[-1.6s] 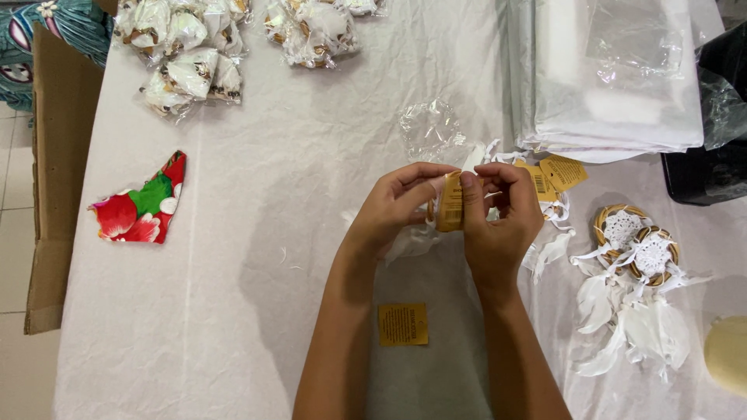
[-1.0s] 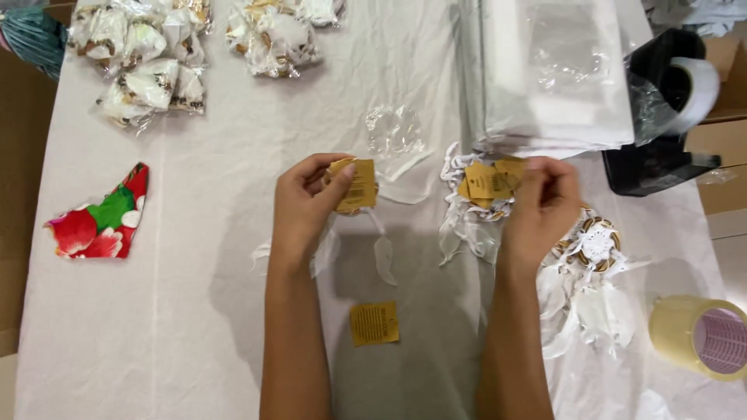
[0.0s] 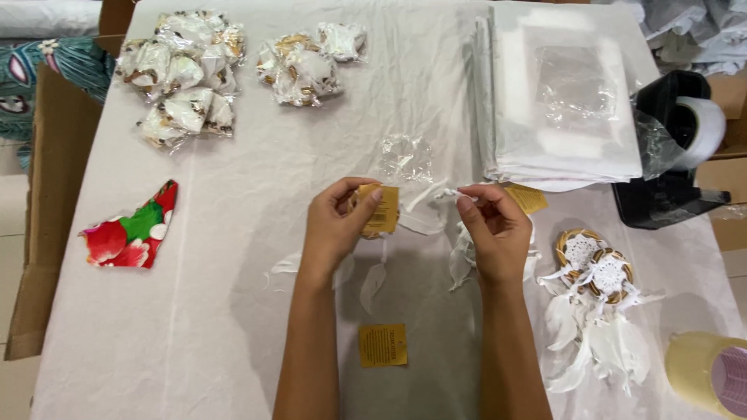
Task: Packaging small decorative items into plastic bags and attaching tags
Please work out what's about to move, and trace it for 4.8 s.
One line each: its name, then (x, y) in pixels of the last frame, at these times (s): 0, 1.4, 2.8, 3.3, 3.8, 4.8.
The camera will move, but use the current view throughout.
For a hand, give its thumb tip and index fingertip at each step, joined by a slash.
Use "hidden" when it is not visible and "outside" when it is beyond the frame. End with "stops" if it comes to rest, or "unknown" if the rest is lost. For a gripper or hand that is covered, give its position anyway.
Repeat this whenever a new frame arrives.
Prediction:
small dreamcatcher with white feathers: (369, 215) (396, 232) (392, 223) (404, 227) (406, 229) (418, 236)
yellow barcode tag: (381, 209) (410, 227) (401, 213) (413, 218) (413, 222) (423, 233)
white string loop: (455, 192) (482, 192) (428, 220) (439, 215) (441, 221) (443, 221)
left hand: (383, 194)/(378, 184) (413, 217)/(410, 202) (391, 196)/(395, 184) (409, 201)/(410, 190) (413, 204)/(417, 191) (427, 219)/(421, 211)
right hand: (459, 199)/(464, 190) (490, 194)/(488, 173) (425, 228)/(431, 214) (427, 208)/(428, 205) (427, 209)/(426, 208) (429, 215)/(437, 206)

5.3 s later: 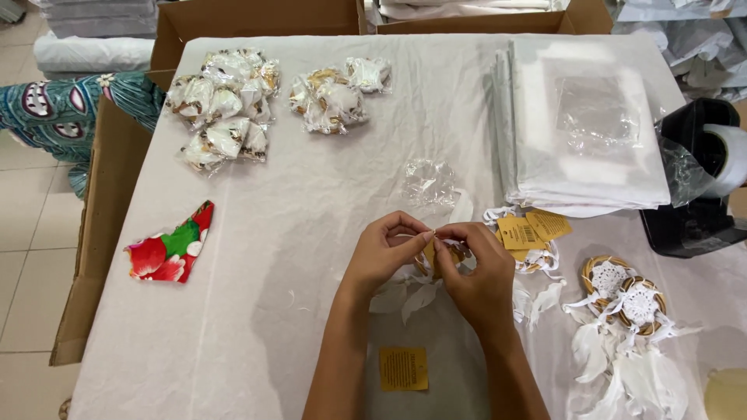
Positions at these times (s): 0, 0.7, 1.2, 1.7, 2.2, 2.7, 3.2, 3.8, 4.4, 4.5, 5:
small dreamcatcher with white feathers: (430, 261) (424, 248) (434, 252) (431, 246) (435, 247) (438, 249) (439, 244) (435, 250) (439, 243) stops
yellow barcode tag: (434, 255) (435, 240) (440, 246) (438, 239) (439, 243) (441, 244) (444, 239) (439, 245) (449, 237) stops
white string loop: (460, 242) (458, 239) (462, 241) (461, 241) (460, 241) (466, 246) (462, 244) (457, 240) (480, 232) (478, 233) (467, 233)
left hand: (434, 236)/(429, 231) (430, 228)/(425, 220) (443, 233)/(438, 226) (432, 227)/(426, 224) (443, 233)/(438, 226) (446, 237)/(441, 229) (445, 235)/(436, 227) (442, 231)/(437, 225) (440, 227)/(433, 214) stops
right hand: (437, 239)/(438, 235) (445, 234)/(449, 227) (444, 232)/(446, 230) (443, 232)/(437, 229) (446, 234)/(446, 234) (451, 236)/(455, 234) (447, 232)/(454, 226) (445, 232)/(445, 232) (470, 224)/(474, 222) (466, 225)/(470, 225) (456, 225)/(457, 226)

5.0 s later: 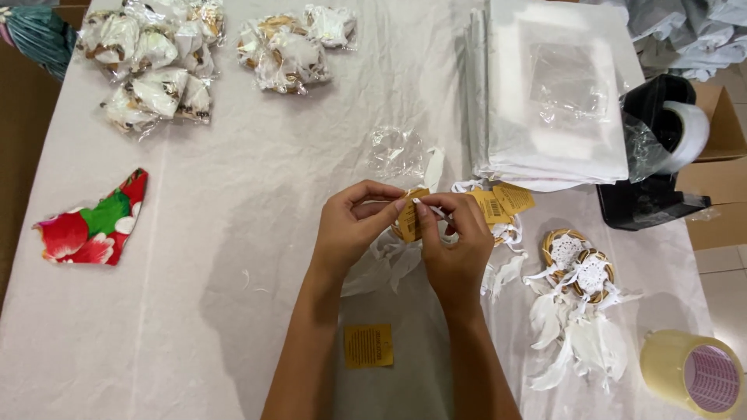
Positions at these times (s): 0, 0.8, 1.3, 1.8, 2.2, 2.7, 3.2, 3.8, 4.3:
yellow barcode tag: (410, 216) (409, 215) (407, 215) (416, 209) (409, 206) (412, 209) (415, 209) (409, 209) (422, 205)
left hand: (408, 204)/(402, 190) (407, 205)/(404, 193) (408, 207)/(403, 195) (414, 209)/(410, 200) (406, 206)/(400, 197) (408, 211)/(401, 199) (410, 209)/(403, 197) (407, 205)/(400, 195) (417, 219)/(410, 206)

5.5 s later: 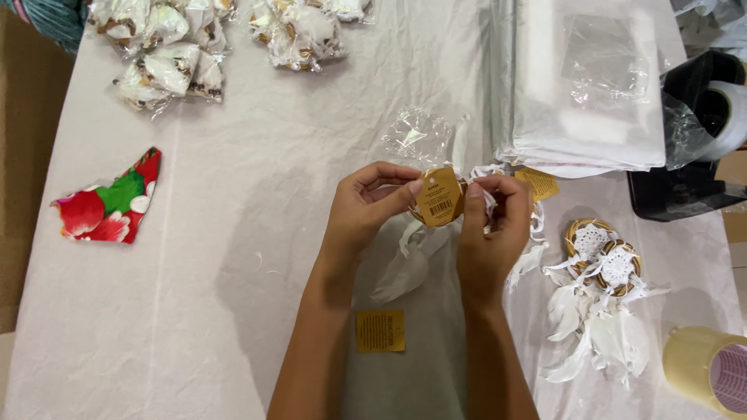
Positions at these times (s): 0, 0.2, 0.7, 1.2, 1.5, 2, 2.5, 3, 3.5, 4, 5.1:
small dreamcatcher with white feathers: (432, 203) (423, 204) (423, 202) (418, 194) (419, 199) (418, 209) stops
yellow barcode tag: (439, 196) (430, 197) (449, 189) (495, 189) (468, 198) (425, 206) (423, 205) stops
white string loop: (487, 201) (464, 192) (483, 192) (492, 193) (497, 194) (462, 201) (470, 199) (453, 202) (442, 198) (426, 193) (445, 209)
left hand: (423, 186)/(417, 173) (417, 182)/(411, 169) (414, 180)/(410, 168) (406, 175)/(400, 167) (409, 177)/(400, 171) (406, 171)/(412, 175) (416, 188)/(410, 177) (415, 187)/(409, 177) (416, 187)/(411, 176) (422, 190)/(418, 180) (422, 193)/(417, 184)
right hand: (477, 185)/(479, 182) (430, 191)/(455, 178) (474, 182)/(479, 173) (516, 181)/(513, 181) (496, 187)/(493, 180) (434, 192)/(448, 192) (449, 187)/(457, 178) (454, 210)/(459, 169) (431, 191)/(429, 182) (428, 190)/(425, 189) (423, 189)/(429, 187)

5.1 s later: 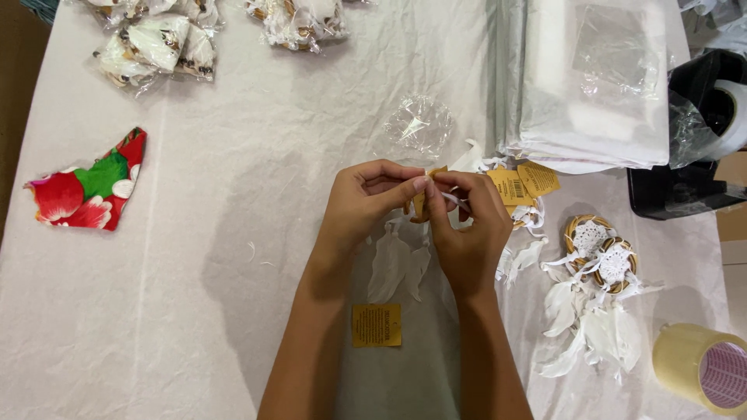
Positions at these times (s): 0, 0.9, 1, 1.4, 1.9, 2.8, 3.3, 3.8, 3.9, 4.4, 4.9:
white string loop: (452, 199) (454, 200) (453, 200) (446, 198) (449, 200) (451, 193) (458, 201) (456, 202) (456, 202) (437, 192) (427, 185)
left hand: (428, 183)/(421, 173) (434, 189)/(427, 176) (435, 187)/(427, 175) (430, 186)/(422, 174) (432, 186)/(424, 175) (434, 182)/(425, 173) (440, 187)/(431, 174) (428, 188)/(422, 168) (427, 187)/(422, 170) (433, 187)/(423, 176) (412, 183)/(403, 169)

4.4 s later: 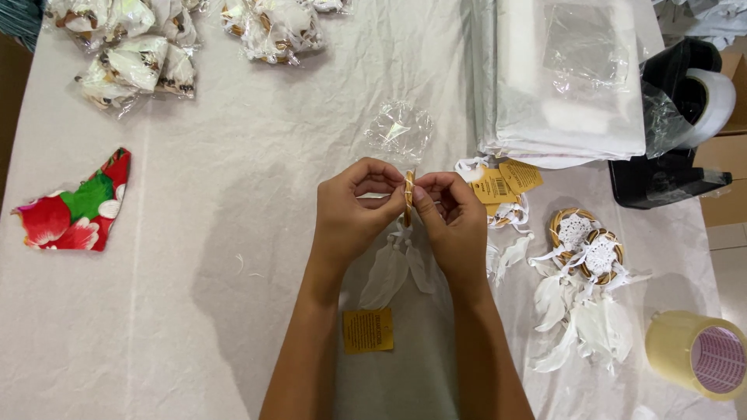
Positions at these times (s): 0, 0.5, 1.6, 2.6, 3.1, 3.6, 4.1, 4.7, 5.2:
small dreamcatcher with white feathers: (407, 202) (408, 201) (409, 196) (375, 221) (384, 205) (404, 217) stops
yellow barcode tag: (411, 197) (412, 196) (415, 190) (383, 218) (391, 202) (408, 209) (406, 217) stops
white string loop: (416, 195) (405, 189) (409, 180) (397, 204) (396, 193) (402, 184) (403, 188) stops
left hand: (410, 190)/(400, 179) (390, 188)/(381, 174) (378, 165)/(378, 158) (384, 162)/(379, 185) (381, 159)/(384, 180) (392, 191)/(401, 176) (408, 199)/(408, 177) (404, 189)/(400, 173) (401, 181)/(392, 187)
right hand: (412, 187)/(414, 185) (418, 189)/(422, 181) (422, 188)/(430, 179) (389, 201)/(400, 199) (397, 197)/(403, 189) (415, 197)/(420, 185) (407, 196)/(408, 190) (411, 191)/(410, 190) (403, 195)/(408, 199)

